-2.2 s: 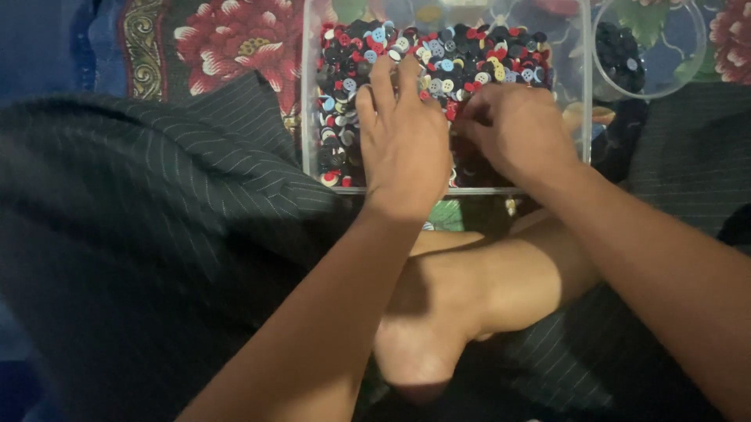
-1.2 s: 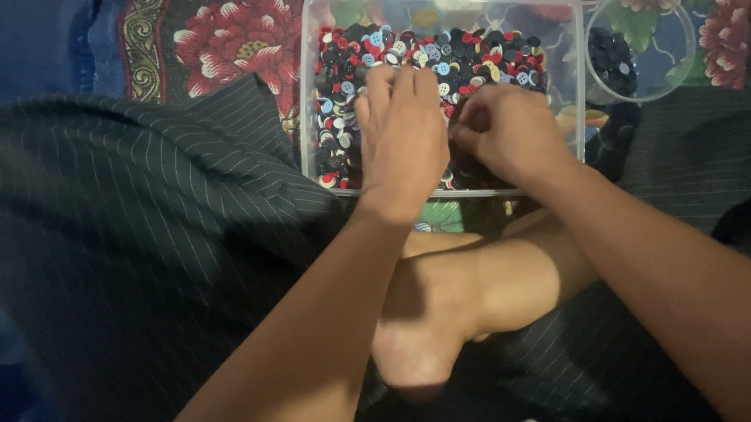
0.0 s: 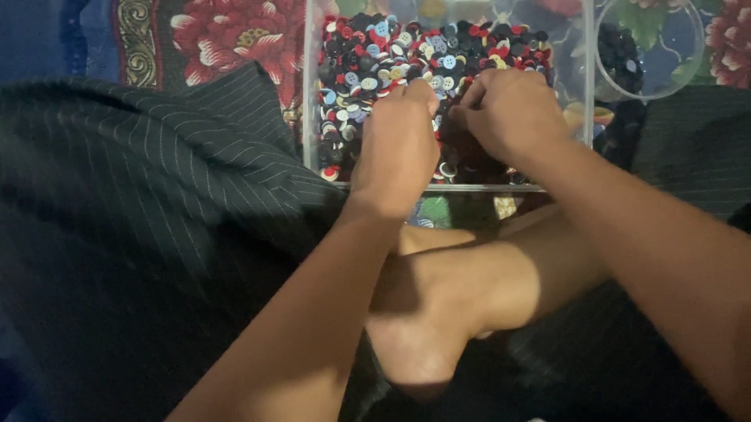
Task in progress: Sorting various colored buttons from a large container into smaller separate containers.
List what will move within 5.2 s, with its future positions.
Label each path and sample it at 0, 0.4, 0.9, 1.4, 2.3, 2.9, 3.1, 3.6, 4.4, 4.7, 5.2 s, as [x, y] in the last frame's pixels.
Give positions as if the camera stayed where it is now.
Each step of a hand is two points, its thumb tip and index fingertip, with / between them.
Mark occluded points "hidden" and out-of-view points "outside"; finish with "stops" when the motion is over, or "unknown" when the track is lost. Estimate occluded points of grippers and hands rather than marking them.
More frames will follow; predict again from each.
small bunch of red buttons: hidden hidden hidden hidden hidden hidden hidden [411, 103] hidden hidden [427, 99]
left hand: [416, 133]/[431, 113] [440, 111]/[435, 121] [420, 131]/[433, 120] [439, 119]/[428, 113] [421, 144]/[426, 144] [425, 118]/[432, 126] [411, 122]/[416, 127] [406, 88]/[421, 105] [444, 87]/[413, 133] [415, 126]/[412, 114] [417, 86]/[431, 101]
right hand: [459, 117]/[474, 120] [505, 98]/[496, 102] [480, 135]/[488, 139] [485, 118]/[487, 125] [476, 112]/[495, 142] [474, 148]/[473, 142] [484, 148]/[492, 138] [454, 154]/[459, 146] [459, 133]/[477, 127] [511, 89]/[508, 98] [513, 103]/[491, 102]

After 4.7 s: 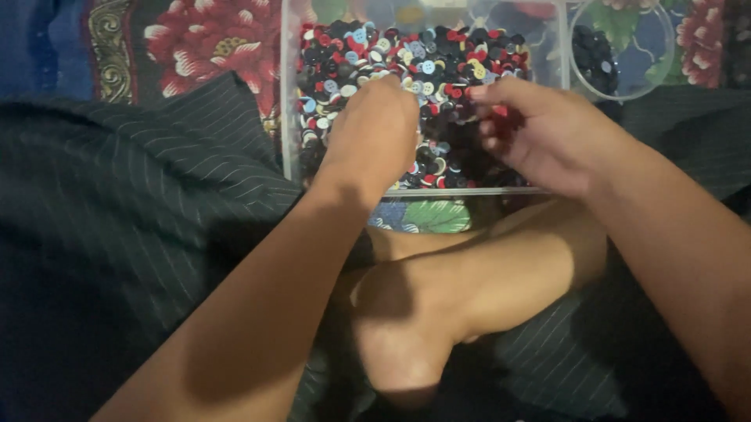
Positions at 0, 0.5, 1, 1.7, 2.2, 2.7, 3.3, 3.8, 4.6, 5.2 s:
small bunch of red buttons: [500, 113] [496, 117] [481, 117] [461, 117] [553, 1] outside hidden hidden hidden hidden
left hand: [397, 130]/[394, 119] [395, 92]/[410, 106] [387, 95]/[401, 122] [405, 110]/[407, 136] [450, 131]/[440, 141] [449, 119]/[438, 126] [450, 123]/[439, 132] [572, 12]/outside outside outside
right hand: [488, 93]/[485, 101] [490, 106]/[470, 106] [451, 111]/[449, 121] [464, 131]/[459, 128] [554, 24]/[554, 17] outside outside [536, 110]/[534, 103] [542, 111]/[528, 102] [521, 120]/[515, 111]

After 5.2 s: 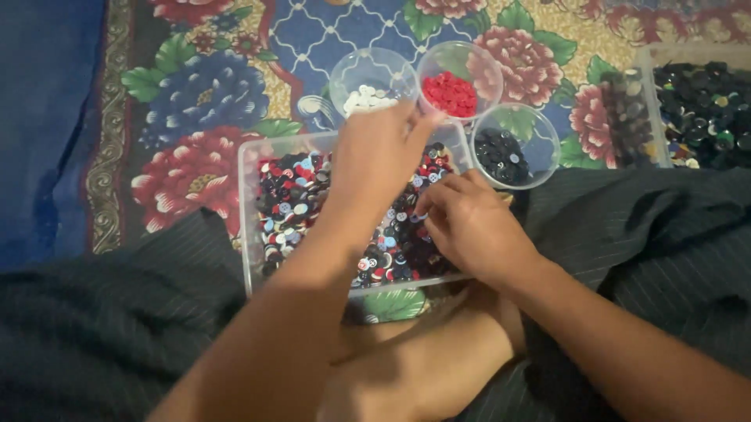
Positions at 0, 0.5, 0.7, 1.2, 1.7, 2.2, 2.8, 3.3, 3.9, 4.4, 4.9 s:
small bunch of blue, black and red buttons: hidden hidden [391, 232] [389, 226] [385, 217] [383, 216] [385, 214] [388, 213] hidden hidden hidden
left hand: [433, 118]/[413, 133] [375, 253]/[375, 245] [369, 253]/[373, 259] [369, 246]/[371, 232] [363, 228]/[362, 228] [356, 229]/[362, 224] [353, 222]/[361, 217] [353, 224]/[360, 219] [303, 203]/[313, 203] [363, 227]/[344, 234] [333, 218]/[329, 220]
right hand: [430, 223]/[424, 216] [407, 252]/[394, 238] [396, 243]/[393, 227] [399, 229]/[381, 204] [397, 223]/[384, 202] [393, 225]/[383, 204] [401, 215]/[384, 196] [395, 226]/[387, 188] [403, 239]/[389, 213] [413, 205]/[396, 188] [379, 229]/[385, 217]

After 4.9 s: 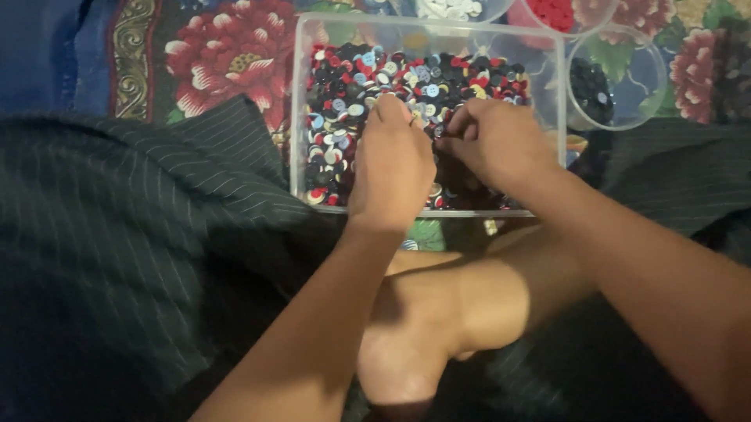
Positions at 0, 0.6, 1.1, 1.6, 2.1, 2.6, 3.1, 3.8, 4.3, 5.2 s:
left hand: [414, 124]/[407, 126] [399, 120]/[408, 125] [406, 137]/[402, 126] [409, 152]/[407, 119] [401, 150]/[404, 125] [406, 140]/[413, 130] [427, 137]/[415, 128] [415, 148]/[417, 130] [425, 121]/[430, 104] [406, 133]/[406, 122]
right hand: [447, 151]/[453, 140] [450, 154]/[450, 144] [455, 124]/[464, 125] [448, 122]/[436, 132] [438, 143]/[442, 137] [494, 100]/[499, 100] [446, 143]/[446, 142] [529, 96]/[515, 99] [489, 95]/[492, 103] [484, 101]/[472, 108]

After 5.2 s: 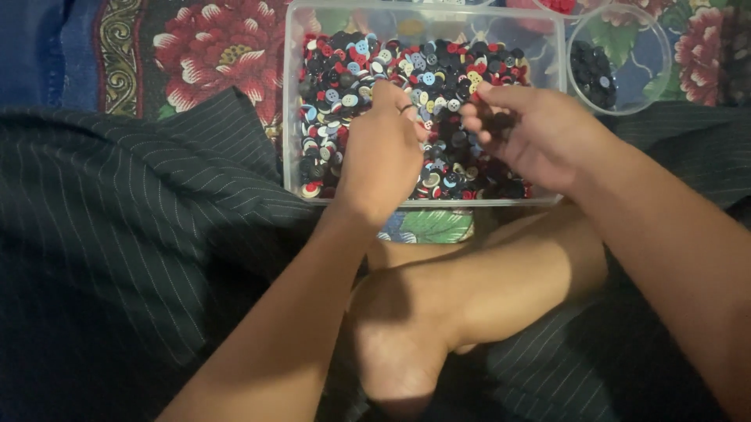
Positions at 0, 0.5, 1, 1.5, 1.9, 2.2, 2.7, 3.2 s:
left hand: [407, 124]/[407, 113] [405, 113]/[420, 118] [430, 119]/[413, 131] [459, 88]/[442, 98] [422, 103]/[449, 72] [445, 63]/[438, 75] [405, 68]/[416, 122] [404, 76]/[422, 112]
right hand: [488, 90]/[475, 97] [475, 106]/[481, 135] [465, 98]/[482, 98] [495, 103]/[496, 97] [499, 95]/[499, 100] [485, 100]/[494, 97] [484, 78]/[488, 90] [449, 97]/[465, 104]

